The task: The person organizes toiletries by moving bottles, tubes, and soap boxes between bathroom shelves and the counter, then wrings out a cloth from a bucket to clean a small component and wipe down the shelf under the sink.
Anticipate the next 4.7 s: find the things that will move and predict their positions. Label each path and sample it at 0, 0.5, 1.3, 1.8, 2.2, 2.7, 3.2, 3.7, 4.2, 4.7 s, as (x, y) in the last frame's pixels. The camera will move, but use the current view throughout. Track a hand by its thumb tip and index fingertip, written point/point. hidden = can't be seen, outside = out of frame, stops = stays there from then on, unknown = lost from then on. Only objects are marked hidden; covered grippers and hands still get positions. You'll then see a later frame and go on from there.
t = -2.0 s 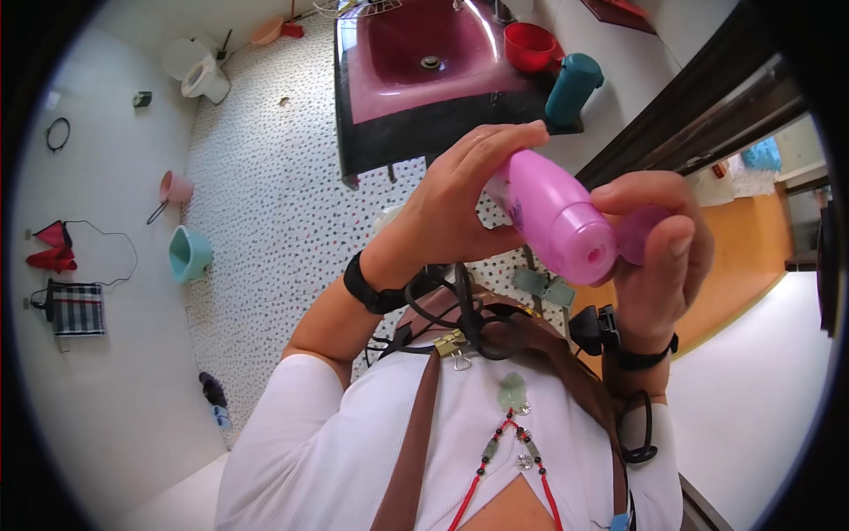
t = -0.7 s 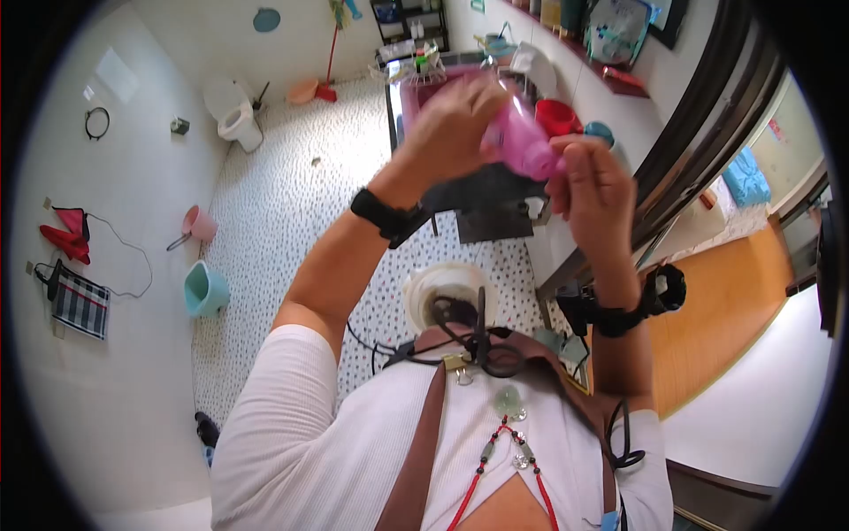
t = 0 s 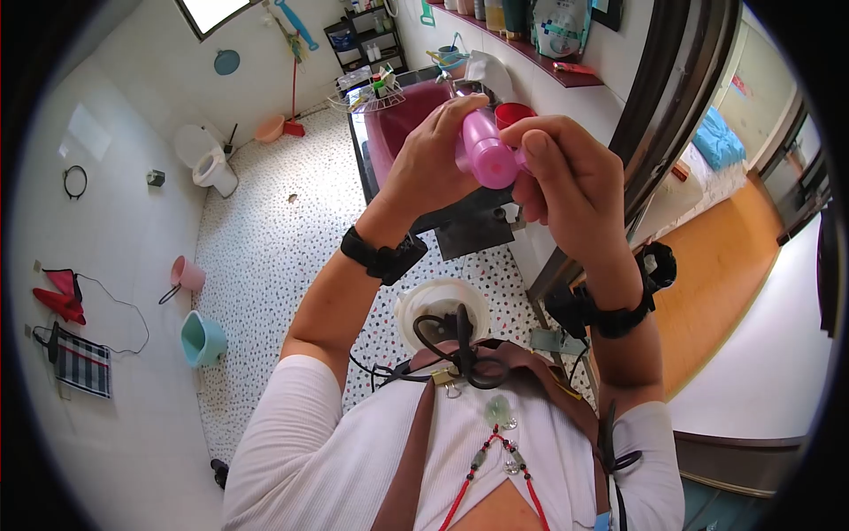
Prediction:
pink plastic bottle: (487, 149) (500, 143) (427, 310) (422, 315) (415, 314) (421, 308) (422, 308) (447, 299) (492, 294) (551, 294)
left hand: (497, 159)/(488, 99) (511, 164)/(501, 100) (429, 327)/(421, 318) (426, 328)/(412, 321) (419, 326)/(404, 319) (424, 322)/(409, 312) (424, 323)/(410, 311) (445, 322)/(433, 298) (489, 324)/(479, 291) (543, 323)/(538, 291)
right hand: (529, 136)/(506, 143) (547, 126)/(524, 131) (495, 296)/(491, 302) (523, 350)/(522, 352) (527, 362)/(525, 364) (519, 355)/(519, 356) (518, 354)/(517, 355) (504, 332)/(503, 337) (504, 280)/(508, 269) (566, 281)/(574, 269)

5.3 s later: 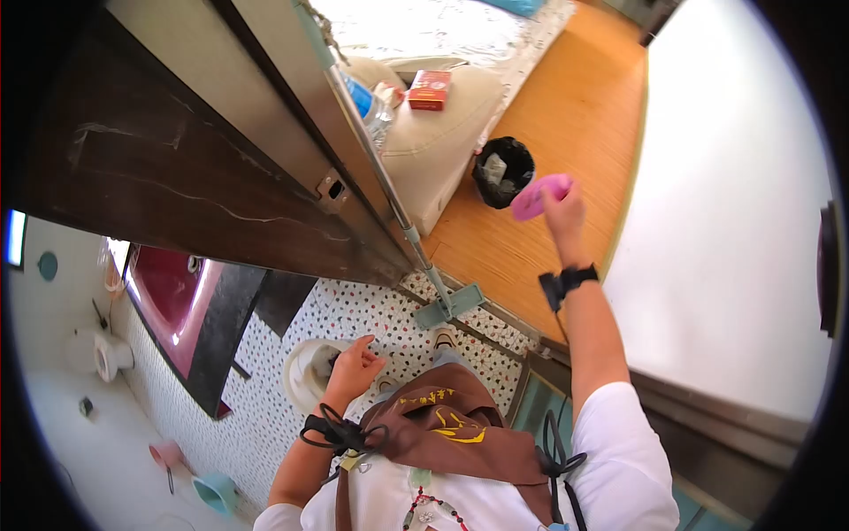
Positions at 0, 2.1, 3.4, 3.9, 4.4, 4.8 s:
dark purple cloth: (346, 364) (346, 364) (341, 360) (308, 385) (293, 417) (306, 404)
left hand: (384, 363)/(371, 339) (211, 446)/(214, 439) (278, 397)/(282, 395) (290, 390)/(293, 386) (303, 396)/(311, 399) (290, 401)/(304, 399)
right hand: (543, 187)/(564, 177) (300, 403)/(301, 406) (337, 372)/(350, 355) (305, 400)/(308, 398) (285, 436)/(282, 429) (331, 404)/(330, 395)

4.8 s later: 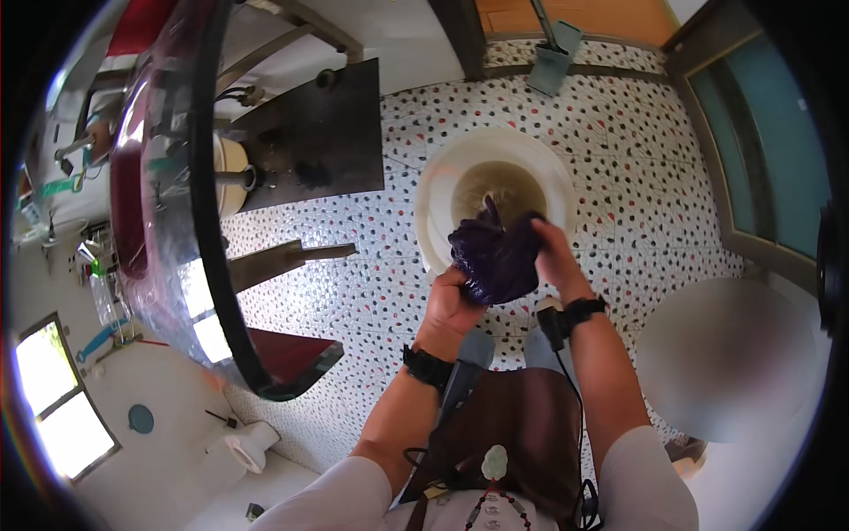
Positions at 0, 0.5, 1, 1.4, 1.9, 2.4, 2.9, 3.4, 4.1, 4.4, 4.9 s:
dark purple cloth: (497, 255) (502, 257) (483, 249) (491, 255) (486, 250) (494, 247) (501, 262) (474, 264) (386, 129) (338, 80) (337, 109)
left hand: (468, 268)/(488, 248) (443, 252)/(488, 248) (496, 270)/(479, 241) (496, 286)/(477, 235) (452, 248)/(500, 258) (501, 247)/(503, 243) (514, 280)/(488, 259) (491, 288)/(448, 256) (379, 275)/(374, 264) (348, 251)/(340, 251) (351, 194)/(354, 187)
right hand: (539, 221)/(524, 215) (545, 221)/(504, 211) (478, 229)/(486, 221) (483, 237)/(503, 214) (524, 202)/(490, 192) (493, 203)/(494, 208) (491, 230)/(496, 224) (511, 247)/(515, 243) (384, 140)/(393, 123) (349, 121)/(342, 83) (333, 138)/(311, 116)

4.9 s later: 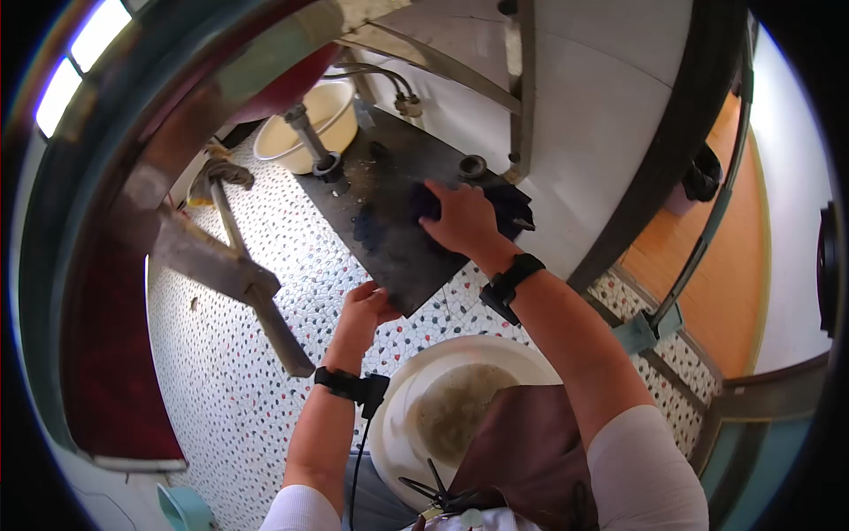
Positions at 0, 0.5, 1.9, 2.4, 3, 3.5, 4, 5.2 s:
dark purple cloth: (458, 208) (412, 243) (410, 234) stops
small black pipe fitting: (472, 167) (472, 167) hidden hidden (433, 184) (407, 268) (404, 279) (422, 289)
left hand: (381, 285)/(390, 281) (388, 292)/(393, 284) (389, 292)/(392, 285) (390, 290)/(393, 285) (374, 288)/(363, 278) (425, 293)/(378, 250) (416, 296)/(390, 262) (425, 303)/(411, 262)
right hand: (423, 225)/(430, 184) (385, 243)/(383, 210) (419, 186)/(397, 185) (421, 173)/(408, 146) (421, 174)/(413, 168) (406, 225)/(385, 244) (414, 239)/(406, 229) (419, 244)/(402, 246)

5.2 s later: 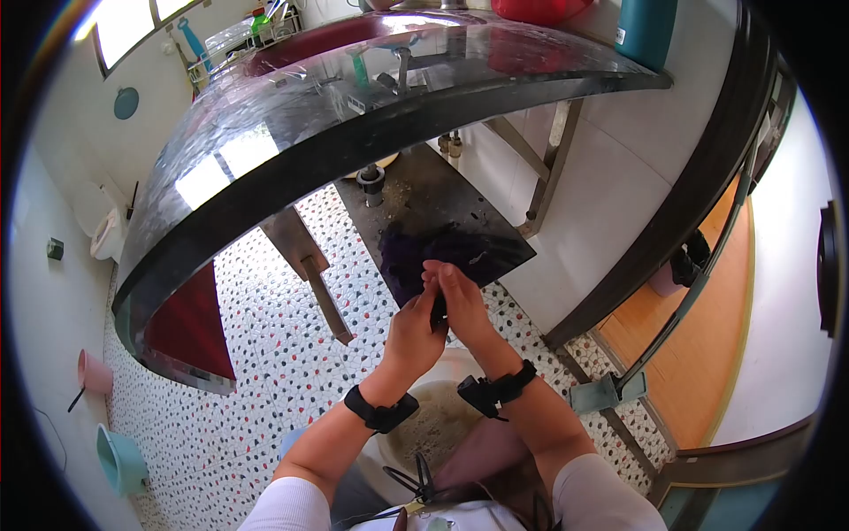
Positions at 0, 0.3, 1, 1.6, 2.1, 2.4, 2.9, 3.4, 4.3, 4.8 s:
small black pipe fitting: (438, 303) (429, 304) (435, 303) (448, 304) (444, 308) (442, 304) (441, 303) (529, 239) (547, 156) (582, 158)
left hand: (439, 314)/(438, 277) (438, 308)/(437, 280) (447, 318)/(444, 281) (442, 310)/(447, 293) (441, 302)/(449, 286) (440, 296)/(447, 281) (440, 296)/(447, 283) (444, 296)/(448, 283) (445, 303)/(451, 293) (446, 308)/(452, 295)
right hand: (451, 263)/(431, 263) (444, 279)/(432, 265) (440, 297)/(441, 262) (459, 286)/(451, 275) (452, 282)/(436, 296) (452, 280)/(437, 292) (446, 294)/(447, 287) (536, 228)/(535, 235) (571, 135)/(554, 153) (590, 145)/(601, 151)

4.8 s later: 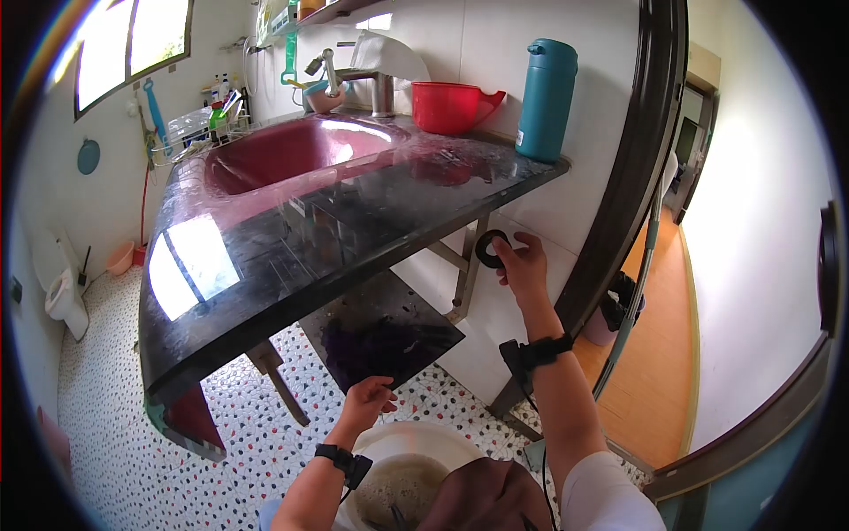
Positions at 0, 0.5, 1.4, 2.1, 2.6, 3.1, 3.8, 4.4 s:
dark purple cloth: (375, 348) (375, 348) (375, 348) (375, 348) (385, 346) (436, 329) (421, 337) (396, 291)
small black pipe fitting: (492, 248) (464, 245) (465, 246) (444, 330) (464, 336) (499, 350) (455, 412) (459, 421)
left hand: (388, 391)/(392, 380) (389, 394)/(392, 381) (390, 393)/(393, 381) (391, 392)/(393, 379) (388, 369)/(372, 330) (460, 326)/(458, 303) (420, 347)/(420, 331) (400, 285)/(398, 275)
right hand: (497, 237)/(509, 239) (458, 258)/(472, 231) (462, 262)/(476, 240) (444, 342)/(451, 320) (458, 349)/(470, 334) (495, 362)/(505, 356) (453, 427)/(468, 407) (459, 433)/(469, 422)

